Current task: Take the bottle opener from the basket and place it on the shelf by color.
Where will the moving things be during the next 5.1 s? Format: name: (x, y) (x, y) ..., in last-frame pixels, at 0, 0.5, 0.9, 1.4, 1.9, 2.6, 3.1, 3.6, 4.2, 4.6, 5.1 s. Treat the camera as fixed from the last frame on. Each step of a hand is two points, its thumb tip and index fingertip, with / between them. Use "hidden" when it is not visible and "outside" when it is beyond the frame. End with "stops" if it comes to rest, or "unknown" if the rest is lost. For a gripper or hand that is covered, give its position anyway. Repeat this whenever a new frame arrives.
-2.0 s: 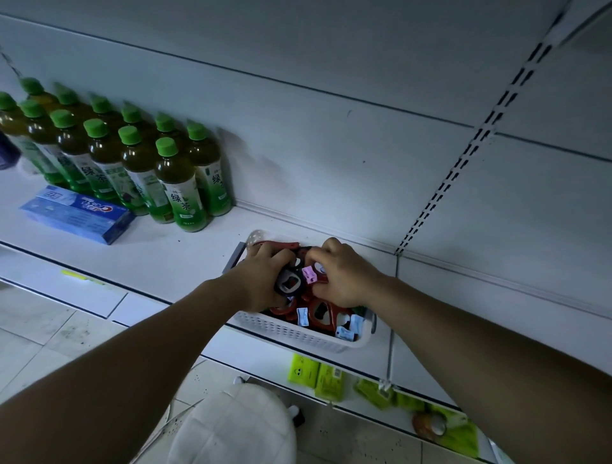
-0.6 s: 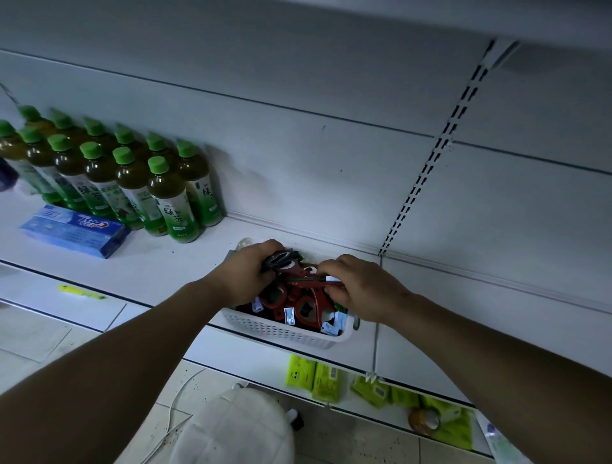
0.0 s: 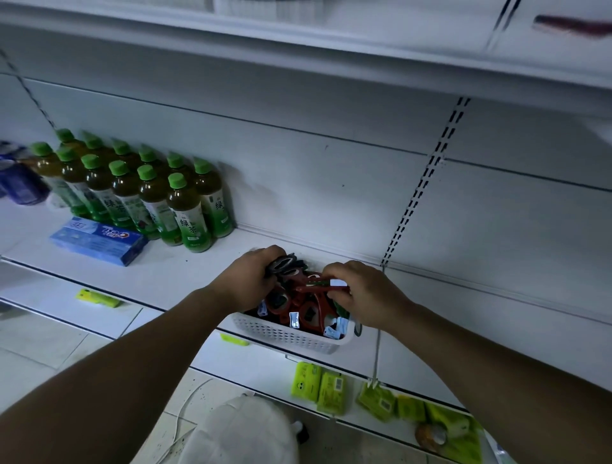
green bottle opener: hidden hidden (275, 245) hidden hidden outside outside stops
red bottle opener: (320, 288) (322, 285) (332, 251) hidden outside outside outside outside outside outside outside
red bottle opener: hidden hidden (322, 263) hidden outside outside outside outside stops
red bottle opener: hidden hidden (325, 267) hidden outside outside outside outside stops
black bottle opener: (282, 264) (280, 270) (267, 244) (277, 72) outside outside outside outside outside outside outside
light blue pencil sharpener: (338, 284) (341, 284) (359, 258) hidden outside outside outside outside stops
left hand: (273, 274)/(285, 260) (272, 279)/(284, 263) (256, 258)/(272, 239) (250, 115)/(313, 25) outside outside outside outside outside outside outside
right hand: (329, 288)/(320, 273) (329, 291)/(322, 276) (340, 268)/(331, 248) unknown

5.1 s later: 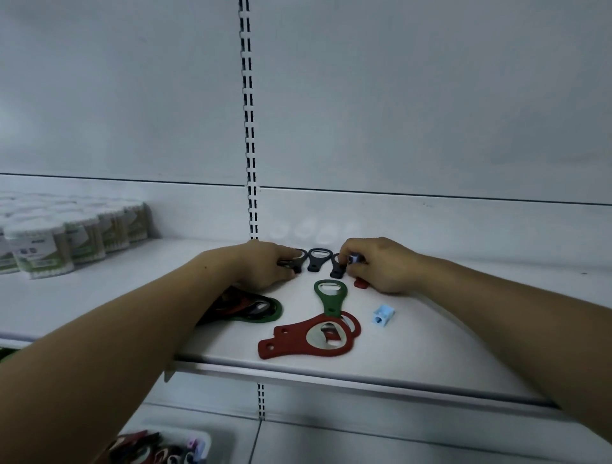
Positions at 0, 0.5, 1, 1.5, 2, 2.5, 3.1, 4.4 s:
black bottle opener: (290, 260) (263, 251) (291, 284) (339, 274) (332, 275) (323, 281) (324, 287) (300, 256)
light blue pencil sharpener: (383, 315) (383, 315) (383, 315) (383, 315) (396, 302) (402, 297) (408, 292) (411, 296)
purple pencil sharpener: (356, 258) (373, 258) (364, 282) hidden hidden hidden hidden hidden
left hand: (295, 269)/(302, 250) (264, 261)/(266, 252) (291, 299)/(295, 284) (337, 283)/(342, 267) (330, 287)/(337, 269) (325, 295)/(321, 273) (312, 294)/(316, 277) (302, 265)/(297, 254)
right hand: (345, 263)/(339, 263) (367, 262)/(355, 258) (359, 287)/(345, 284) (428, 296)/(442, 317) (379, 310)/(374, 303) (394, 305)/(404, 300) (399, 297)/(404, 290) (329, 269)/(341, 251)

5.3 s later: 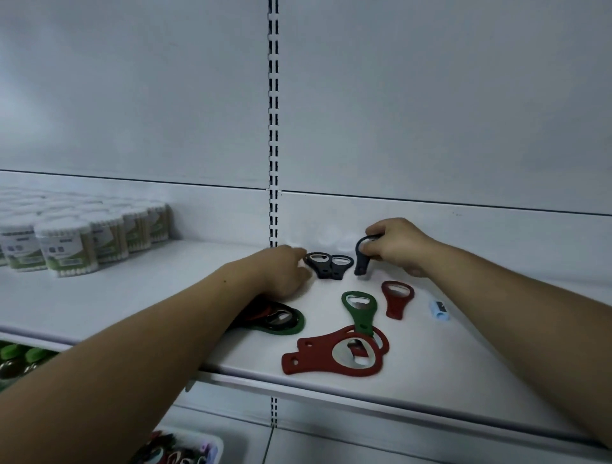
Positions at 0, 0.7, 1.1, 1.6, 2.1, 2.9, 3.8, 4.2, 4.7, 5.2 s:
red bottle opener: (397, 298) (397, 298) (397, 298) (397, 298) (392, 294) (392, 285) (279, 262) (275, 262) (286, 259) (286, 259)
red bottle opener: (256, 312) (256, 312) (256, 312) (256, 312) (256, 312) (252, 304) (246, 285) (244, 279) (272, 250) (281, 259)
dark navy bottle opener: (364, 255) (335, 262) stops
left hand: (309, 269)/(304, 254) (330, 277)/(315, 262) (320, 268)/(307, 266) (286, 270)/(290, 263) (290, 279)/(291, 272) (253, 312)/(276, 283) (234, 280)/(236, 279) (231, 278)/(233, 275) (261, 249)/(260, 248) (282, 253)/(274, 251)
right hand: (360, 250)/(368, 233) (331, 263)/(337, 260) (331, 259)/(341, 268) (339, 268)/(339, 250) (375, 286)/(377, 274) (379, 280)/(394, 281) (278, 259)/(291, 259) (277, 264)/(282, 260) (354, 257)/(356, 246) (341, 290)/(346, 285)

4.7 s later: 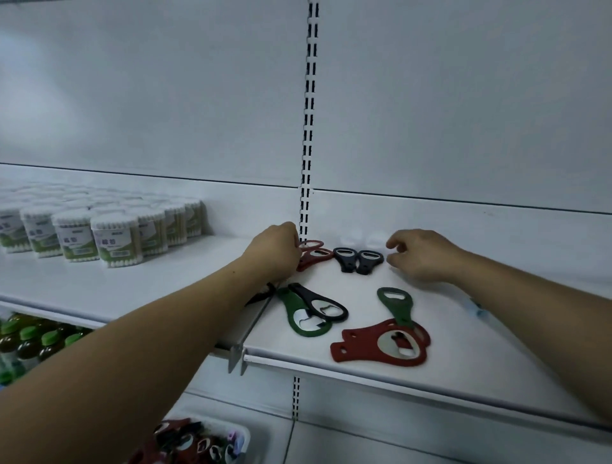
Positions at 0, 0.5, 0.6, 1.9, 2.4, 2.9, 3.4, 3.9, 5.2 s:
red bottle opener: (381, 346) (381, 346) (378, 347) (403, 288) (397, 265) (305, 255) (317, 254) stops
red bottle opener: (387, 334) (387, 334) (387, 334) (387, 334) (387, 334) (387, 334) (370, 329) (374, 343) (413, 269)
red bottle opener: (308, 246) (318, 255) (330, 253) (324, 249) (314, 256) stops
black bottle opener: (261, 293) (261, 293) (261, 293) (261, 293) (261, 293) (214, 318) (261, 297) (280, 282) (273, 282)
left hand: (296, 245)/(294, 244) (318, 249)/(310, 247) (329, 274)/(323, 266) (322, 254)/(309, 250) (307, 263)/(294, 250) (271, 284)/(276, 280) (276, 290)/(276, 271) (278, 280)/(273, 278) (249, 272)/(256, 272)
right hand: (386, 255)/(386, 244) (380, 285)/(383, 281) (384, 350)/(369, 322) (395, 291)/(384, 275) (393, 273)/(379, 265) (309, 249)/(295, 246) (366, 351)/(356, 320) (367, 356)/(344, 336) (409, 276)/(405, 277)

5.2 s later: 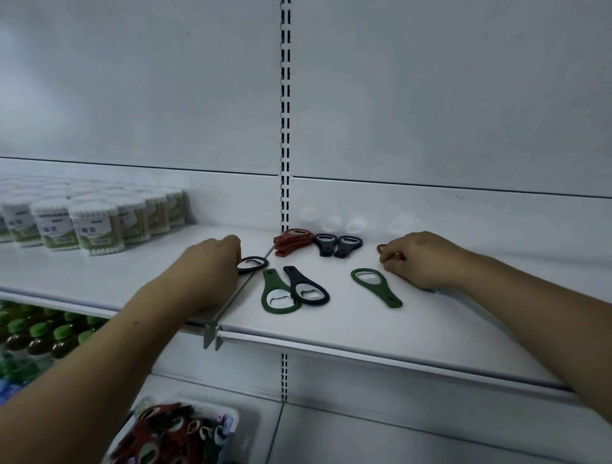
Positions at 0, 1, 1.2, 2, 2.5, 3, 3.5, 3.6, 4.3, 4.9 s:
green bottle opener: (377, 286) (377, 286) (377, 286) (377, 286) (377, 286) (377, 286) (373, 276) (371, 274) (353, 272) (380, 262)
green bottle opener: (277, 294) (277, 294) (277, 294) (277, 294) (277, 294) (277, 294) (277, 294) (277, 294) (274, 298) (286, 273)
red bottle opener: (388, 252) (389, 251) (387, 250) (331, 217) (286, 231) (297, 235) (302, 233) (299, 235) stops
black bottle opener: (250, 265) (339, 244) (341, 245) (334, 243) stops
left hand: (227, 257)/(234, 257) (326, 244)/(325, 243) (348, 263)/(330, 261) (293, 257)/(288, 233) (293, 254)/(284, 227) (303, 244)/(300, 218) (286, 236)/(297, 232) (282, 239)/(297, 235) (254, 292)/(272, 285) (258, 278)/(261, 273)
right hand: (383, 258)/(380, 260) (391, 257)/(389, 264) (399, 256)/(387, 260) (338, 223)/(337, 217) (291, 228)/(302, 235) (352, 238)/(350, 234) (359, 277)/(365, 267) (360, 277)/(366, 268) (359, 273)/(356, 269) (388, 264)/(390, 259)

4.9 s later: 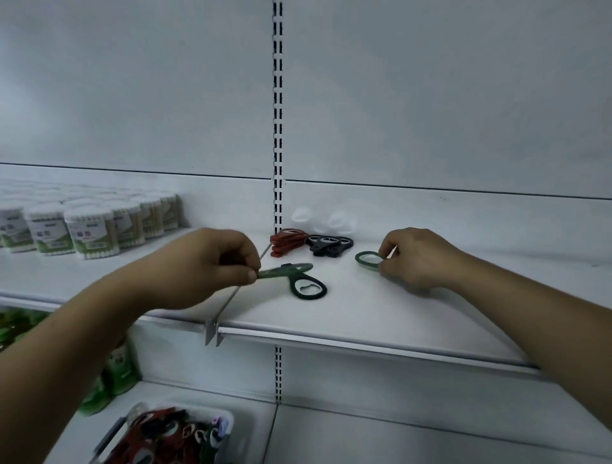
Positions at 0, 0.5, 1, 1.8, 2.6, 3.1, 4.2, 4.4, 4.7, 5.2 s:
green bottle opener: (371, 260) (384, 257) (389, 254) (384, 253) (389, 251) (384, 253) (376, 254) hidden hidden hidden
green bottle opener: (284, 271) (363, 274) (371, 268) (382, 260) (386, 250) (386, 249) (375, 250) hidden hidden hidden
black bottle opener: (306, 285) (306, 285) (306, 285) (306, 285) (306, 285) (306, 285) (316, 284) (330, 287) (338, 282) (338, 257)
left hand: (257, 276)/(260, 271) (355, 274)/(352, 274) (368, 282)/(383, 276) (366, 269)/(374, 262) (380, 254)/(380, 255) (379, 256)/(379, 252) (291, 280)/(314, 280) (313, 283)/(313, 278) (309, 281)/(322, 278) (321, 263)/(329, 263)
right hand: (379, 262)/(380, 257) (390, 264)/(383, 265) (402, 261)/(387, 255) (392, 264)/(383, 269) (405, 254)/(392, 253) (402, 246)/(387, 240) (377, 242)/(372, 234) (357, 258)/(352, 250) (340, 285)/(333, 275) (340, 268)/(333, 257)

